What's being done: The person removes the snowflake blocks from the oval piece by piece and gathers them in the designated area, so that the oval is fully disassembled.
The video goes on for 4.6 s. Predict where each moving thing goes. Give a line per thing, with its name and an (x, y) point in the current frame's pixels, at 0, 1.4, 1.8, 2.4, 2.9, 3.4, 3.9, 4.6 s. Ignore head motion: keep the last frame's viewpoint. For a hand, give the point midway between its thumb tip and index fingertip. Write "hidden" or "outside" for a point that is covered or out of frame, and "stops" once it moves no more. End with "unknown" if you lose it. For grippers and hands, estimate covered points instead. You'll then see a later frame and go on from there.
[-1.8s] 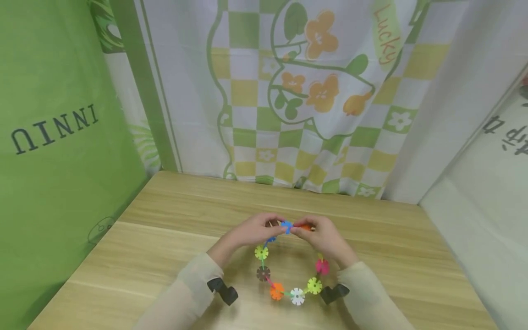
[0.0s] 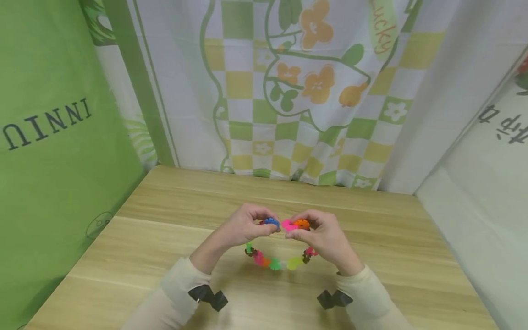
multicolored snowflake block ring: (280, 246) (285, 238) (282, 238) (280, 236) (280, 233) (277, 233) (275, 242) (273, 235)
pink snowflake block: (288, 225) (282, 218) (282, 219) (280, 216) (278, 215) (274, 213) (275, 214) (275, 210)
orange snowflake block: (302, 224) (295, 216) (292, 215) (288, 213) stops
left hand: (282, 228) (292, 222) (287, 222) (284, 220) (283, 220) (284, 216) stops
right hand: (291, 229) (297, 218) (294, 217) (291, 216) (290, 214) stops

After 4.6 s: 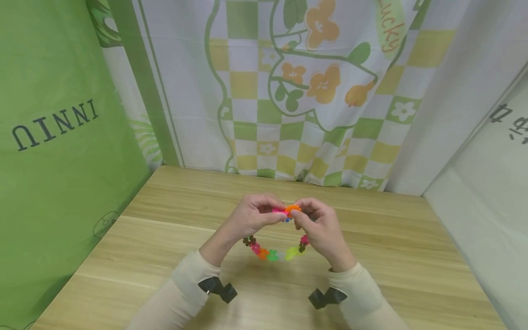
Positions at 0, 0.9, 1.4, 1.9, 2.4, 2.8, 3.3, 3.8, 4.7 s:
pink snowflake block: (280, 211) (240, 202) (227, 218) (225, 218) stops
orange snowflake block: (293, 210) (297, 210) (299, 211) (296, 214) (289, 215) (287, 218) (279, 215) (275, 220) (273, 223)
left hand: (289, 215) (249, 197) (235, 210) (235, 208) (287, 217) (291, 221) (282, 220) (284, 224) (279, 227)
right hand: (295, 211) (299, 210) (301, 211) (298, 215) (295, 219) (292, 220) (291, 221) (290, 225) (284, 227)

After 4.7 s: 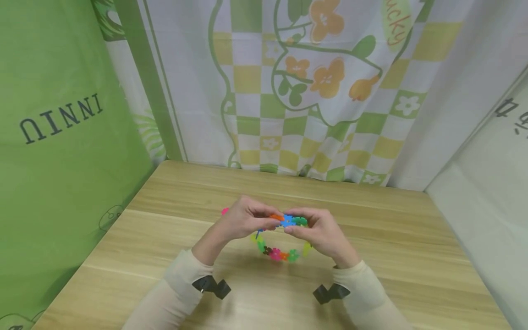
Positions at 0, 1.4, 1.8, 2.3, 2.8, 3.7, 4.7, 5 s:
orange snowflake block: (276, 217) (256, 204) (239, 199) (239, 210) (239, 213) hidden hidden hidden
left hand: (283, 221) (265, 203) (245, 197) (247, 208) (245, 212) (273, 210) (290, 221) (292, 221)
right hand: (287, 221) (293, 216) (289, 219) (293, 222) (293, 224) (299, 216) (301, 222) (302, 220)

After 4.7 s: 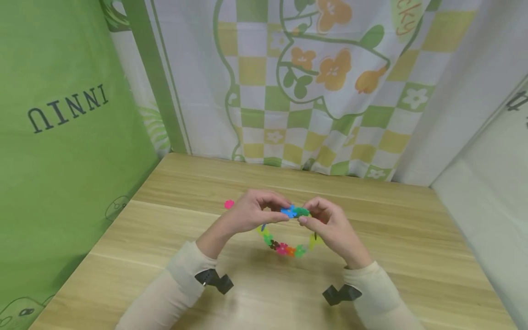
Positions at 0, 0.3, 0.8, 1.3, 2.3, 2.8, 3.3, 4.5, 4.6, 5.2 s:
light blue snowflake block: (290, 212) (290, 212) (291, 212) (291, 211) (270, 196) (255, 199) (247, 213) (237, 219) stops
left hand: (293, 215) (295, 214) (296, 215) (294, 214) (279, 198) (265, 200) (257, 213) (245, 220) (244, 219) (244, 214)

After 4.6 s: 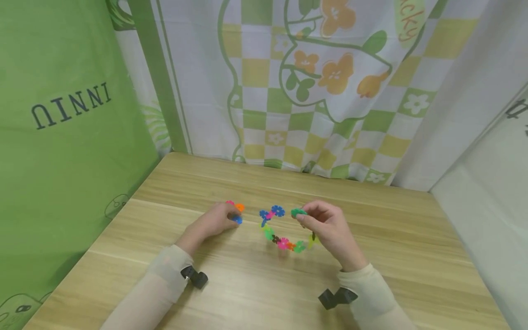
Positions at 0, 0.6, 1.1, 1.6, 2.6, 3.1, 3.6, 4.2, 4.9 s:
multicolored snowflake block ring: (289, 230) (290, 235) (289, 237) (288, 237) (286, 238) stops
dark green snowflake block: (298, 214) (297, 215) (295, 215) (293, 217) (291, 217) (289, 218) (288, 218) (281, 216) (279, 219)
left hand: (244, 220) (244, 215) (246, 211) (254, 208) (275, 213) (287, 219) (286, 219) (283, 218) (285, 222)
right hand: (302, 216) (301, 217) (299, 217) (299, 219) (296, 220) (294, 221) (291, 219) (290, 221) (289, 224)

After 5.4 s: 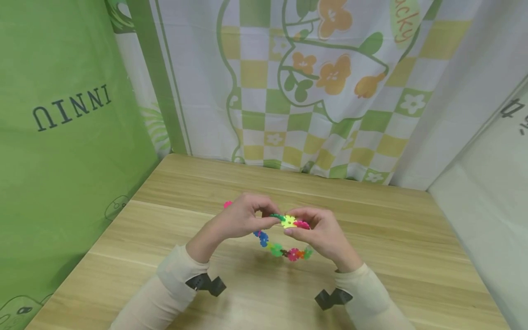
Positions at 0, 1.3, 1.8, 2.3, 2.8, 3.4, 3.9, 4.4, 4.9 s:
multicolored snowflake block ring: (285, 239) (297, 238) stops
dark green snowflake block: (277, 217) (243, 201) (229, 201) (225, 212) (224, 215) (222, 219) (222, 219) hidden hidden
left hand: (283, 221) (250, 200) (237, 201) (232, 212) (231, 213) (233, 209) (244, 205) (263, 209) (282, 219)
right hand: (289, 224) (304, 219) (301, 220) stops

